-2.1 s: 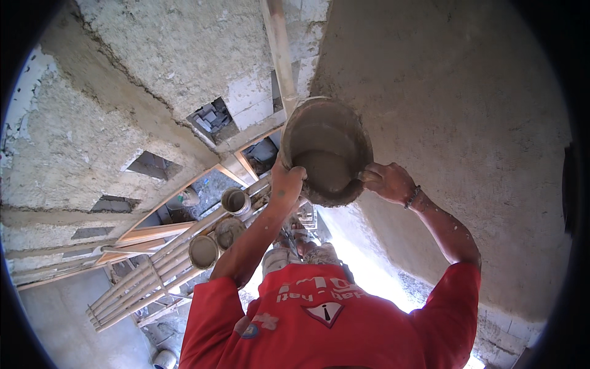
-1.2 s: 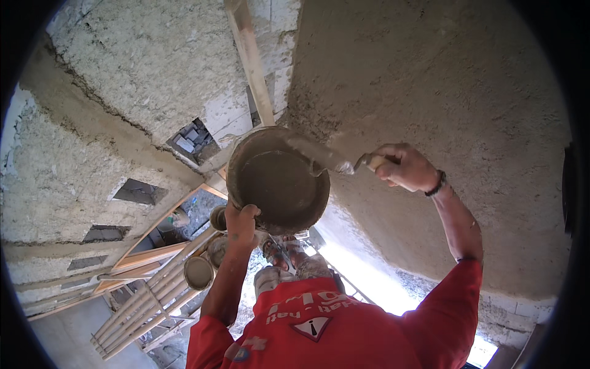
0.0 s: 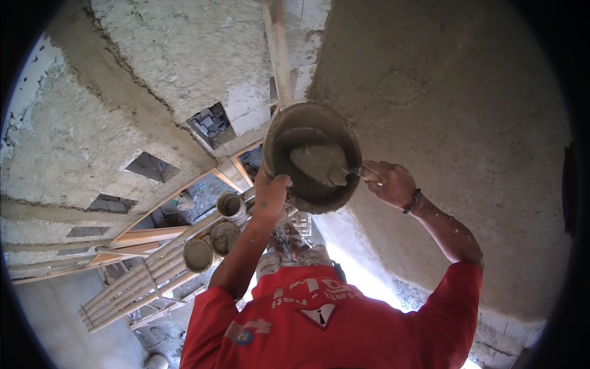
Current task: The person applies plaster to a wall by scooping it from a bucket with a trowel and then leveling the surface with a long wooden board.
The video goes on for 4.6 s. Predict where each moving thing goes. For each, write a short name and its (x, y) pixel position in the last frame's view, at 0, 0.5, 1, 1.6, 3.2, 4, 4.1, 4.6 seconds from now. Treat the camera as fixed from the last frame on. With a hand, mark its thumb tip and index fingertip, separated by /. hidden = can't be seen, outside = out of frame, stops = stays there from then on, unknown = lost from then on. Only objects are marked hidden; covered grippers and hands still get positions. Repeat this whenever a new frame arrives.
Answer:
plaster bucket: (312, 158) (300, 163) (300, 168) (294, 164) (308, 151) (309, 159) (306, 156) (307, 167)
wooden-handled trowel: (339, 170) (325, 165) (342, 154) (323, 168) (334, 159) (356, 119) (367, 99) (477, 41)
left hand: (288, 179)/(283, 154) (277, 186)/(273, 162) (276, 190)/(271, 163) (268, 189)/(267, 166) (282, 173)/(279, 148) (281, 177)/(281, 155) (278, 180)/(277, 157) (281, 189)/(280, 166)
right hand: (371, 182)/(366, 165) (359, 180)/(351, 162) (358, 163)/(345, 151) (355, 178)/(349, 159) (364, 169)/(356, 151) (399, 135)/(396, 110) (421, 116)/(417, 93) (495, 62)/(497, 53)

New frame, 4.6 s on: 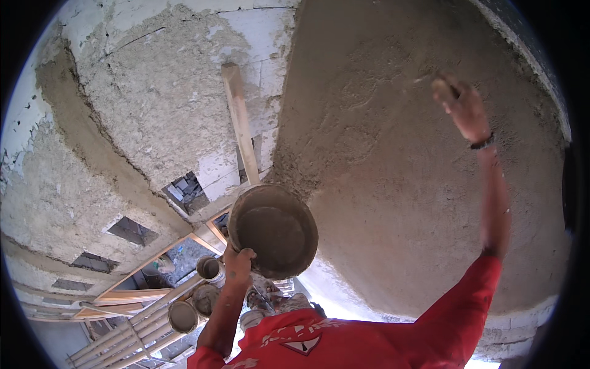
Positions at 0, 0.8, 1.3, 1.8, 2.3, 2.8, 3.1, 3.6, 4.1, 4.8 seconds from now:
plaster bucket: (273, 232) (295, 234) (299, 237) (284, 243) (264, 250) (255, 252) (244, 250) (240, 240) stops
wooden-handled trowel: (417, 81) (321, 225) (331, 226) (307, 251) (286, 258) (272, 255) (258, 249) (252, 236) stops
long wooden board: (242, 127) (242, 127) (242, 127) (242, 127) (242, 127) (242, 127) (242, 127) (242, 127) (242, 127) (226, 173)
left hand: (251, 254)/(248, 233) (271, 253)/(270, 232) (276, 255)/(275, 236) (272, 265)/(270, 250) (262, 273)/(259, 258) (255, 273)/(251, 262) (246, 267)/(243, 261) (244, 253)/(242, 250) (241, 254)/(237, 254) (251, 256)/(246, 256)
right hand: (435, 96)/(438, 85) (342, 227)/(339, 219) (343, 231)/(342, 224) (325, 231)/(326, 215) (303, 243)/(303, 227) (298, 236)/(297, 227) (317, 283)/(317, 276) (324, 297)/(325, 292) (290, 244)/(292, 232) (248, 160)/(258, 151)

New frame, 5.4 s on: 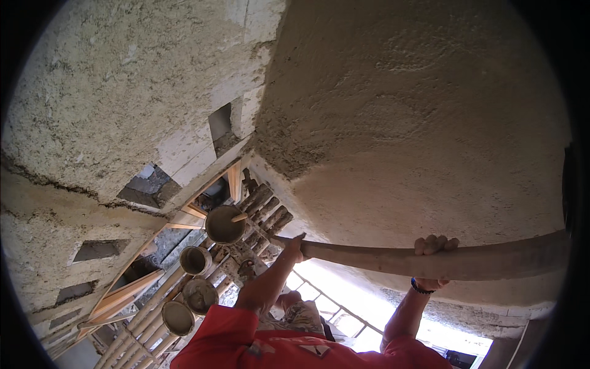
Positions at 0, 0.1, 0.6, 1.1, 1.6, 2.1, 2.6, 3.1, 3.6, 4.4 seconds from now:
long wooden board: (387, 260) (394, 275) (379, 244) (378, 220) (386, 203) (406, 188) (456, 154) (497, 145) (438, 191) (379, 241)
left hand: (304, 232)/(306, 239) (315, 243)/(316, 245) (342, 218)/(330, 215) (346, 181)/(337, 181) (367, 160)/(354, 156) (410, 140)/(389, 134) (496, 125)/(471, 113) (544, 139)/(518, 109) (466, 191)/(449, 175) (274, 240)/(282, 237)
right hand: (441, 282)/(445, 252) (463, 290)/(461, 269) (453, 298)/(464, 295) (436, 277)/(448, 274) (449, 275)/(462, 274) (466, 277)/(477, 275) (493, 279)/(496, 276) (498, 277)/(505, 277) (489, 311)/(491, 304) (463, 334)/(486, 295)

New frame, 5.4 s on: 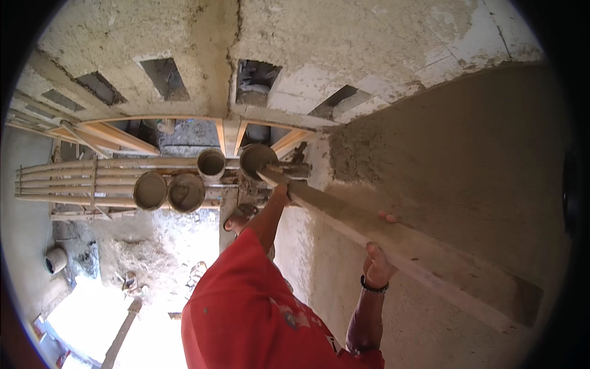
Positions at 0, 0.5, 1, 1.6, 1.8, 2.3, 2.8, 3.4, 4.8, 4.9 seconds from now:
long wooden board: (360, 226) (361, 245) (357, 243) (386, 283) (389, 268) (407, 255) (452, 255) (493, 263) (506, 264) (489, 260)
left hand: (289, 169)/(294, 168) (293, 179)/(295, 184) (278, 168)/(287, 176) (338, 172)/(335, 178) (371, 178)/(363, 179) (417, 187)/(408, 179) (478, 199)/(471, 188) (528, 205)/(517, 178) (541, 200)/(530, 175) (522, 198)/(511, 180)
right hand: (379, 248)/(410, 221) (419, 322)/(453, 286) outside/(500, 331) outside outside (391, 346)/(393, 353) (397, 358)/(403, 366) (411, 360)/outside (422, 365)/outside (414, 360)/(426, 365)

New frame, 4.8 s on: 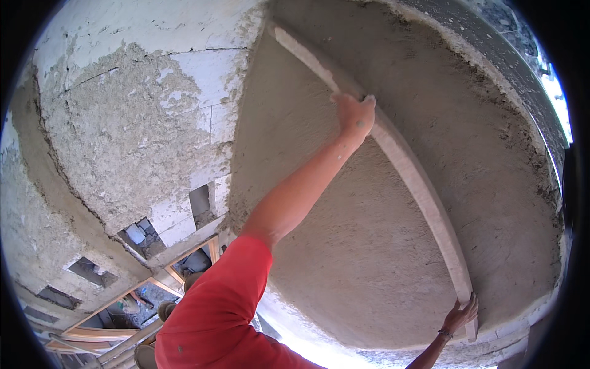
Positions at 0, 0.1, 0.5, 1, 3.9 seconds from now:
long wooden board: (413, 175) (396, 192) (353, 245) (345, 253) (313, 267)
left hand: (372, 102)/(345, 102) (357, 126)/(337, 127) (311, 195)/(301, 194) (311, 209)/(306, 206) (276, 230)/(274, 229)
right hand: (458, 302)/(473, 294) (448, 307)/(463, 298) (423, 323)/(435, 309) (406, 328)/(417, 317) (384, 326)/(388, 313)

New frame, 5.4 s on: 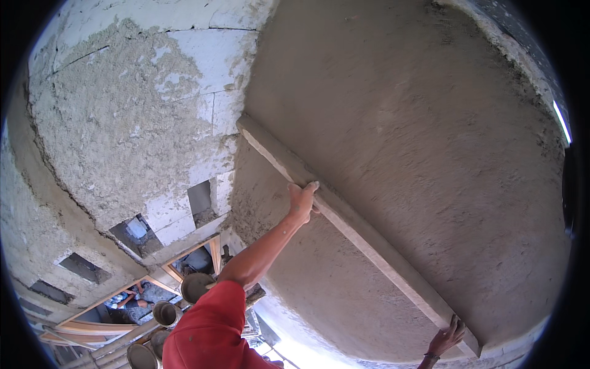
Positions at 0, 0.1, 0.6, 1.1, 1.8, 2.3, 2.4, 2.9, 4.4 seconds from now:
long wooden board: (364, 237) (369, 234) (396, 206) (434, 170) (447, 168) (474, 141) (485, 137) (518, 148) (325, 314)
left hand: (317, 181)/(312, 184) (321, 175)/(315, 177) (347, 143)/(331, 146) (380, 88)/(354, 92) (396, 76)/(367, 79) (411, 40)/(373, 43) (423, 31)/(382, 33) (447, 10)/(431, 14) (264, 261)/(263, 263)
right hand: (448, 331)/(457, 316) (453, 328)/(463, 314) (470, 323)/(482, 308) (485, 315)/(499, 299) (488, 315)/(504, 299) (515, 300)/(530, 283) (518, 299)/(532, 283) (526, 292)/(539, 279) outside/(414, 355)

